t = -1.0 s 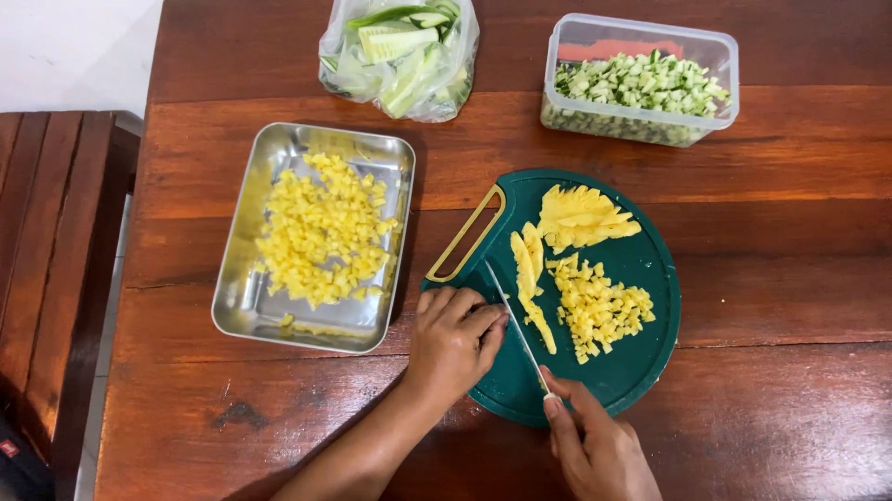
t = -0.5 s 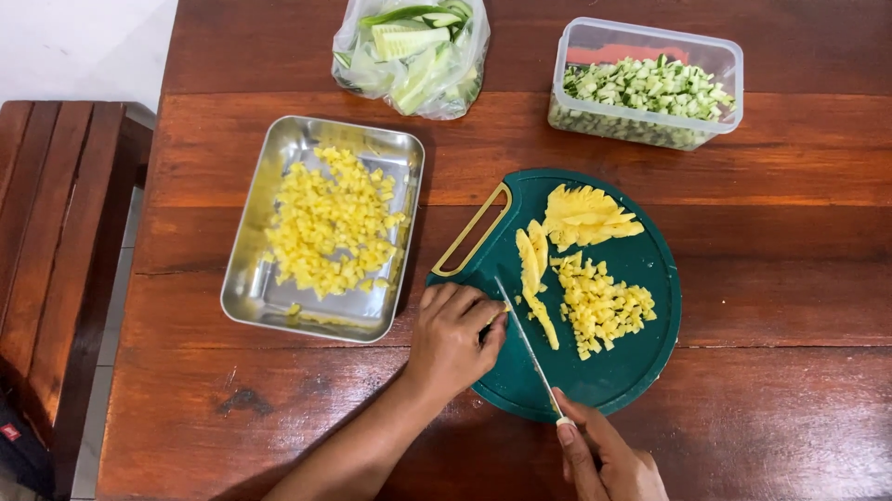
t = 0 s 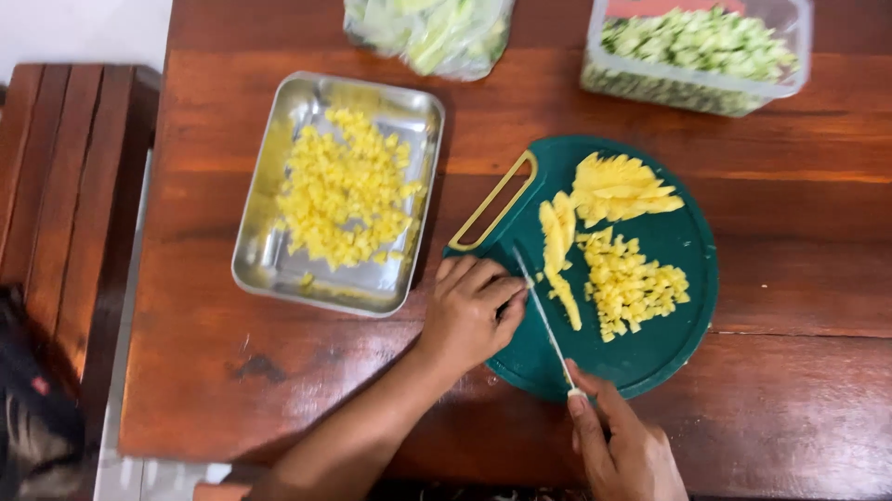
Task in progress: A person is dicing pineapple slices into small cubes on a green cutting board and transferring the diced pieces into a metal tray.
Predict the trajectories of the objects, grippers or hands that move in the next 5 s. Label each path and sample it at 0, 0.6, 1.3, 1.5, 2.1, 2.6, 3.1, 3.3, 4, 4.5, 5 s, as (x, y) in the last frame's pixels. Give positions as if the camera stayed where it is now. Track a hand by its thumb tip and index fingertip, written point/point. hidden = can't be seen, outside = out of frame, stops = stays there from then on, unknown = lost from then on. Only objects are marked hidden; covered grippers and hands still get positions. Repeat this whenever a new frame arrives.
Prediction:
small knife with a pale handle: (551, 334) (559, 331) (544, 328) (538, 313) (550, 340) (533, 312) (563, 336) (553, 346) (534, 320) (554, 343) (549, 347)
left hand: (523, 289)/(525, 287) (513, 290)/(517, 291) (512, 291)/(513, 296) (513, 290)/(513, 296) (512, 289)/(509, 302) (507, 290)/(510, 303) (509, 295)/(516, 294) (510, 293)/(512, 299) (507, 292)/(511, 303) stops
right hand: (577, 400)/(567, 367) (589, 394)/(579, 365) (567, 391)/(557, 360) (564, 380)/(553, 350) (581, 408)/(566, 371) (556, 375)/(544, 347) (589, 406)/(580, 370) (582, 416)/(571, 378) (559, 387)/(547, 356) (581, 411)/(571, 374) (577, 417)/(569, 383)

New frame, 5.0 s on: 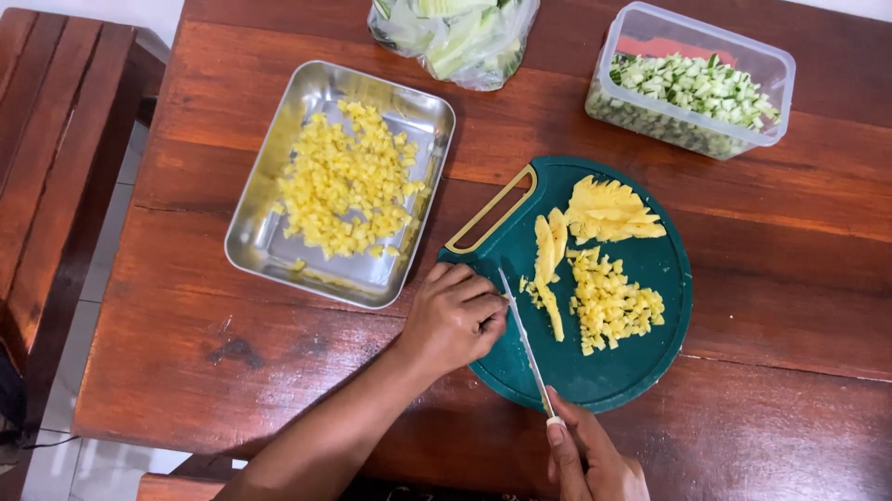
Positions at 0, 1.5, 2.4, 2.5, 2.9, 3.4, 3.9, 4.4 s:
small knife with a pale handle: (531, 358) (527, 348) (529, 344) (523, 346) (522, 345) (534, 338) (520, 348) (513, 332)
right hand: (552, 427)/(547, 395) (547, 421)/(541, 385) (549, 415)/(541, 382) (546, 420)/(537, 385) (544, 415)/(534, 384) (554, 406)/(545, 374) (543, 421)/(535, 386) (535, 401)/(525, 369)

